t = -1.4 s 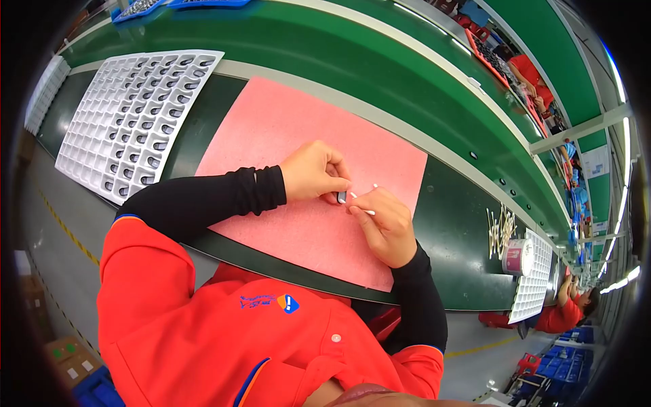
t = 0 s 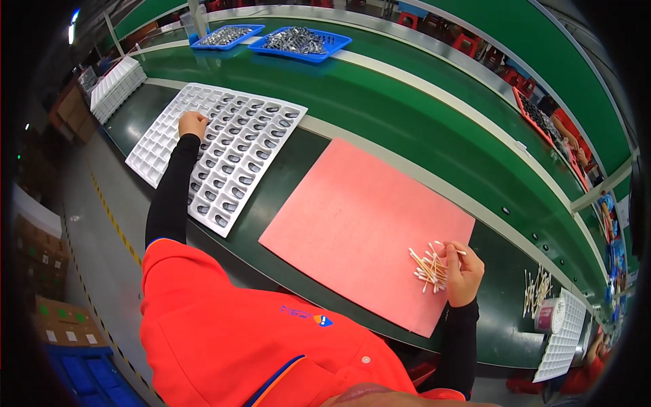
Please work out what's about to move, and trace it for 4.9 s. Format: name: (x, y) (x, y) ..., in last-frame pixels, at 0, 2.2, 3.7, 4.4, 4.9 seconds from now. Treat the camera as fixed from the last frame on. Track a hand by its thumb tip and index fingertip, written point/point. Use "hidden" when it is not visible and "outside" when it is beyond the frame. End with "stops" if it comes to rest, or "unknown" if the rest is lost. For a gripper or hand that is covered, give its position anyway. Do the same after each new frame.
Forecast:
cotton swab: (451, 248) (406, 260) (452, 257) (480, 241) (462, 249)
small dark oval plastic part: (506, 211) (402, 251) hidden hidden hidden
small dark oval plastic part: (535, 236) (535, 236) (535, 236) (511, 248) (486, 259)
left hand: (206, 120)/(202, 121) (396, 237)/(393, 237) (226, 106)/(222, 106) (495, 205)/(498, 200) (431, 208)/(430, 207)
right hand: (451, 246)/(447, 244) (402, 259)/(402, 254) (450, 255)/(449, 251) (478, 245)/(481, 242) (461, 251)/(463, 248)

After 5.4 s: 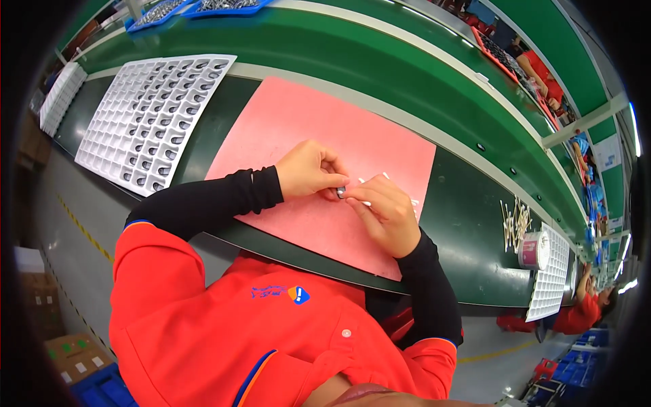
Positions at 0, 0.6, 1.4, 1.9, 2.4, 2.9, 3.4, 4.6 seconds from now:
cotton swab: (357, 198) (362, 206) (399, 185) (400, 187) (441, 170) (443, 168) (366, 201) (354, 209)
small dark oval plastic part: (342, 191) (342, 195) (217, 118) hidden hidden hidden hidden (123, 148)
small dark oval plastic part: (480, 147) (480, 147) (480, 147) (480, 147) (480, 147) (444, 123) (339, 197) (335, 199)
left hand: (346, 180)/(344, 182) (346, 186)/(344, 188) (232, 103)/(230, 104) (129, 121)/(123, 126) (429, 117)/(425, 111) (423, 123)/(429, 121) (339, 185)/(339, 185) (341, 190)/(342, 191)
right hand: (354, 200)/(352, 195) (359, 204)/(357, 203) (399, 185)/(393, 181) (393, 188)/(387, 185) (438, 173)/(438, 167) (441, 170)/(444, 165) (369, 202)/(365, 195) (355, 212)/(354, 209)

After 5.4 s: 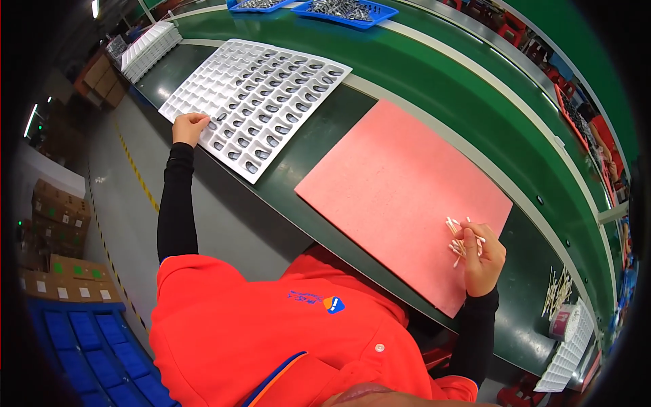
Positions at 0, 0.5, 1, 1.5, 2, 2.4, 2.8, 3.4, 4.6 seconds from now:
cotton swab: (469, 231) (470, 231) (511, 229) (523, 229) (478, 238) (444, 240) (444, 247) (484, 236) (523, 232)
small dark oval plastic part: (540, 199) (540, 199) (540, 199) (510, 214) (460, 234) (439, 229) (440, 230) (381, 148) hidden
left hand: (206, 119)/(204, 119) (225, 117)/(221, 115) (459, 125)/(457, 119) (519, 182)/(523, 182) (441, 214)/(439, 213) (437, 222)/(435, 224) (437, 225)/(437, 226) (371, 140)/(370, 138) (530, 198)/(530, 190)
right hand: (469, 230)/(464, 226) (471, 230)/(467, 226) (511, 231)/(511, 225) (519, 229)/(524, 227) (476, 240)/(478, 236) (443, 242)/(442, 238) (443, 245)/(442, 242) (485, 235)/(480, 231) (522, 231)/(524, 226)

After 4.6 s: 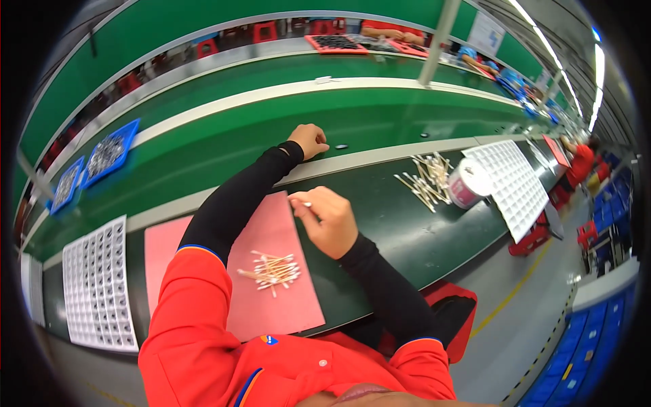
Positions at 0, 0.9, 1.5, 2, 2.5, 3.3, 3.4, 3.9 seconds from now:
cotton swab: (300, 201) (264, 228) (238, 274) (235, 279) stops
small dark oval plastic part: (341, 147) (221, 270) (227, 274) stops
left hand: (325, 148)/(321, 143) (217, 257)/(218, 255) (224, 262)/(226, 260) stops
right hand: (299, 202)/(295, 197) (265, 234)/(265, 228) (239, 279)/(240, 277) (238, 287)/(240, 284) stops

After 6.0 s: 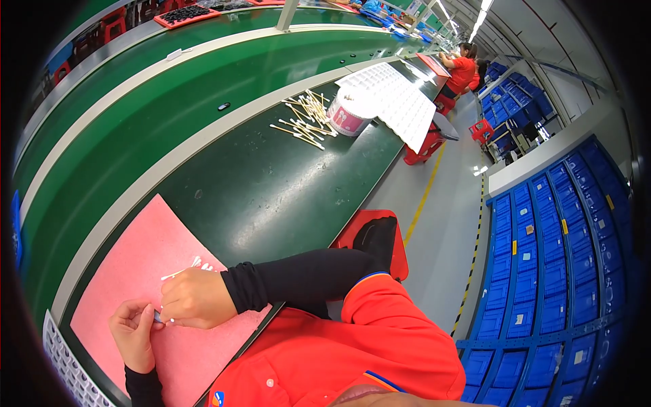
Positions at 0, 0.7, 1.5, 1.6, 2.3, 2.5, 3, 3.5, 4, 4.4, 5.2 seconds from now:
cotton swab: (168, 319) (173, 308) (172, 303) (172, 303) (168, 276) (168, 273) (169, 273) (169, 273) (169, 273) (154, 277) (156, 272)
small dark oval plastic part: (159, 317) (162, 315) (169, 309) (169, 309) (166, 307) (166, 306) (165, 307) (165, 308) (166, 309) (161, 318) (158, 313)
left hand: (149, 306)/(148, 304) (154, 305)/(156, 304) (161, 299)/(162, 296) (161, 299)/(162, 296) (154, 297)/(160, 295) (153, 295)/(160, 293) (166, 308)/(161, 295) (166, 308)/(161, 297) (166, 310)/(161, 300) (156, 314)/(148, 305) (155, 308)/(146, 297)
right hand: (176, 324)/(172, 320) (184, 309)/(168, 312) (178, 307)/(171, 309) (178, 307)/(171, 309) (168, 279)/(161, 279) (168, 275)/(162, 276) (168, 274)/(163, 275) (169, 274)/(163, 276) (169, 275)/(161, 275) (158, 291)/(157, 280) (158, 284)/(160, 279)

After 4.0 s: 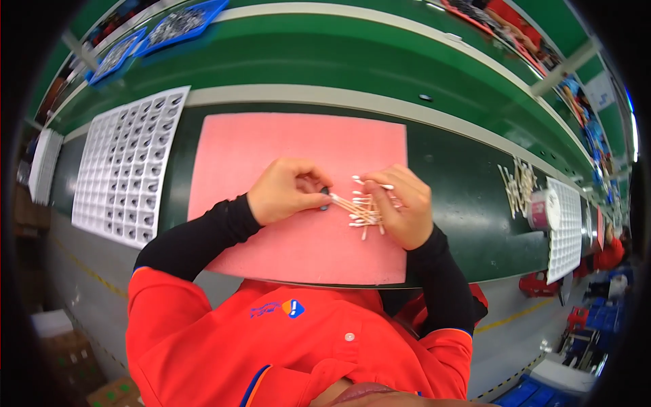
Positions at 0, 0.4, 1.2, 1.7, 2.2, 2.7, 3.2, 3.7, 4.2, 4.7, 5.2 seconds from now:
cotton swab: (374, 183) (355, 171) (362, 170) (365, 172) (379, 179) stops
small dark oval plastic part: (324, 198) (307, 198) (309, 193) (311, 194) (325, 198) (327, 194) (327, 193) (328, 194) (321, 193) (316, 189) (307, 182)
left hand: (325, 199)/(328, 188) (307, 192)/(309, 179) (311, 187)/(313, 173) (310, 190)/(312, 179) (326, 199)/(330, 185) (325, 197)/(332, 180) (323, 197)/(332, 179) (326, 200)/(332, 181) (319, 191)/(331, 177) (315, 180)/(328, 171) (299, 167)/(311, 162)
right hand: (372, 183)/(367, 177) (347, 183)/(355, 176) (355, 179)/(356, 178) (350, 190)/(362, 175) (379, 181)/(375, 176) stops

